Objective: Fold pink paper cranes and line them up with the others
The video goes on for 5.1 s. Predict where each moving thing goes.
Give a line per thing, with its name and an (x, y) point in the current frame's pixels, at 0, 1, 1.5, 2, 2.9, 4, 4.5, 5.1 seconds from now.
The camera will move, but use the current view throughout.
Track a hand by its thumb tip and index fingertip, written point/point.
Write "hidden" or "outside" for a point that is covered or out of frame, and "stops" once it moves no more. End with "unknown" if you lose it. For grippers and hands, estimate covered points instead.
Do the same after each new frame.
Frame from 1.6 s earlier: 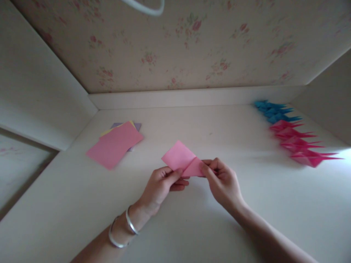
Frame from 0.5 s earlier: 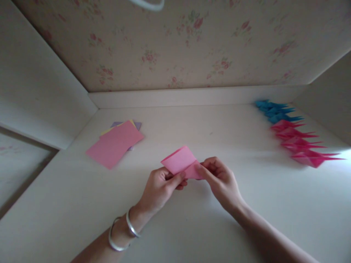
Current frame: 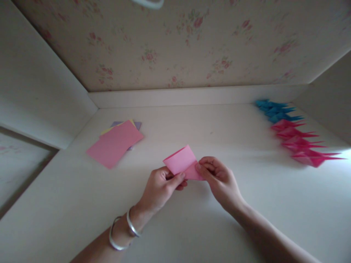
partly folded pink origami paper: (184, 163) (183, 163) (186, 167) (189, 169) (168, 149) (203, 192) (208, 200) (188, 163)
left hand: (185, 173)/(185, 178) (185, 173)/(185, 179) (186, 175)/(187, 181) (189, 180)/(190, 184) (170, 158)/(169, 161) (186, 183)/(191, 179) (191, 203)/(195, 193) (177, 168)/(179, 173)
right hand: (197, 165)/(199, 165) (191, 168)/(189, 166) (187, 176)/(188, 168) (187, 183)/(186, 173) (198, 167)/(199, 163) (199, 173)/(197, 164) (202, 179)/(199, 167) (200, 192)/(199, 157)

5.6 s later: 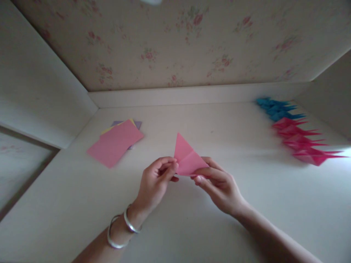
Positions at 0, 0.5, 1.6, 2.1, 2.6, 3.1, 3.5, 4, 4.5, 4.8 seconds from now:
partly folded pink origami paper: (188, 159) (187, 160) (189, 161) (188, 163) (188, 166) stops
left hand: (178, 164)/(177, 161) (182, 168)/(182, 162) (185, 170)/(182, 158) (190, 174)/(189, 175) (193, 177)/(191, 182) (194, 179)/(192, 183) (196, 181)/(193, 184) (194, 179)/(191, 184) (190, 176)/(191, 178) (193, 180)/(193, 180)
right hand: (195, 178)/(191, 179) (197, 168)/(193, 170) (198, 167)/(203, 163) (199, 167)/(200, 158) (198, 166)/(204, 156) (198, 167)/(202, 158) (198, 167)/(202, 159) (197, 168)/(201, 160) (194, 172)/(194, 167) (195, 169)/(195, 169)

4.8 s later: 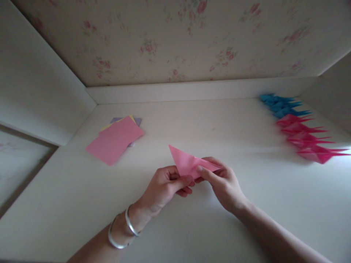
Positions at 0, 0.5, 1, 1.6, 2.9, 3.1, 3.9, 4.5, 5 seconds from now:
partly folded pink origami paper: (188, 164) (188, 165) (189, 165) (189, 163) (186, 160) (185, 160) (202, 181) (206, 180) (200, 185)
left hand: (195, 178)/(195, 178) (197, 179)/(194, 181) (197, 178)/(194, 184) (195, 177)/(193, 181) (189, 172)/(187, 176) (189, 171)/(186, 176) (200, 186)/(197, 193) (195, 183)/(194, 193) (194, 175)/(194, 176)
right hand: (197, 167)/(197, 167) (200, 162)/(201, 164) (200, 162)/(202, 165) (199, 165)/(201, 161) (198, 162)/(195, 150) (204, 156)/(197, 149) (212, 158)/(202, 160) (211, 165)/(202, 171) (206, 182)/(195, 170)

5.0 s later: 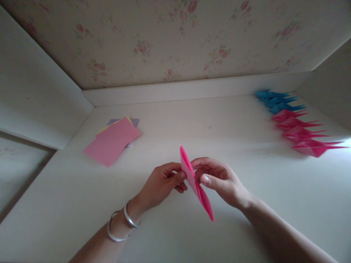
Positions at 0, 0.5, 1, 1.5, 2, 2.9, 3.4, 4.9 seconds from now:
partly folded pink origami paper: (195, 183) (191, 169) (191, 170) (190, 172) (186, 178) (169, 175) (170, 177) (191, 169)
left hand: (189, 173)/(190, 174) (188, 174)/(191, 157) (195, 187)/(191, 155) (189, 181)/(190, 157) (184, 173)/(187, 159) (180, 172)/(178, 164) (180, 174)/(180, 164) (177, 161)/(180, 159)
right hand: (199, 179)/(190, 168) (193, 177)/(185, 157) (191, 178)/(184, 161) (195, 173)/(185, 155) (194, 181)/(182, 164) (187, 201)/(173, 188) (187, 200)/(174, 191) (195, 172)/(196, 164)

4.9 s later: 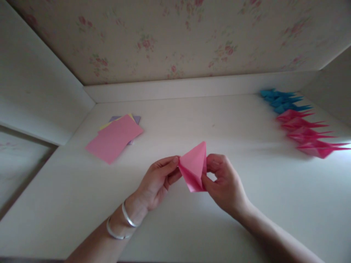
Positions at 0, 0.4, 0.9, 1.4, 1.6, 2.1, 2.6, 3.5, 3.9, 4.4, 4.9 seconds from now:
partly folded pink origami paper: (195, 167) (191, 165) (199, 168) (201, 172) (195, 185) (191, 184) (181, 176) (192, 176) (192, 177) (192, 182) (195, 171)
left hand: (180, 159)/(183, 158) (179, 157)/(179, 157) (184, 160)/(185, 161) (186, 163)/(189, 163) (183, 161)/(187, 162) (184, 161)/(184, 166) (170, 153)/(171, 157) (187, 163)/(190, 168) (189, 167)/(189, 176) (181, 163)/(183, 171) (190, 168)/(190, 178)
right hand: (198, 171)/(200, 162) (205, 170)/(200, 178) (205, 172)/(201, 189) (199, 178)/(194, 188) (198, 182)/(189, 181) (199, 178)/(193, 185) (190, 174)/(189, 187) (199, 161)/(195, 173) (198, 161)/(196, 173) (196, 163)/(200, 177) (201, 157)/(197, 165)

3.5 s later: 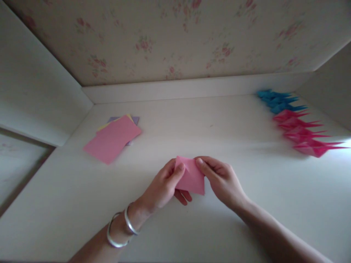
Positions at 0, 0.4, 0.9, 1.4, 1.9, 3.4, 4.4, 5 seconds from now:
partly folded pink origami paper: (190, 175) (190, 176) (190, 181) (193, 171) (186, 164) (185, 165) (187, 188) (193, 182)
left hand: (185, 163)/(189, 168) (187, 167)/(187, 176) (179, 163)/(181, 171) (188, 168)/(188, 178) (183, 164)/(184, 177) (177, 159)/(177, 173) (180, 165)/(178, 178) (183, 167)/(184, 175)
right hand: (197, 160)/(194, 172) (196, 161)/(194, 173) (194, 163)/(198, 177) (199, 157)/(195, 165) (192, 166)/(189, 159) (187, 176)/(183, 166) (187, 169)/(198, 185) (193, 163)/(193, 174)

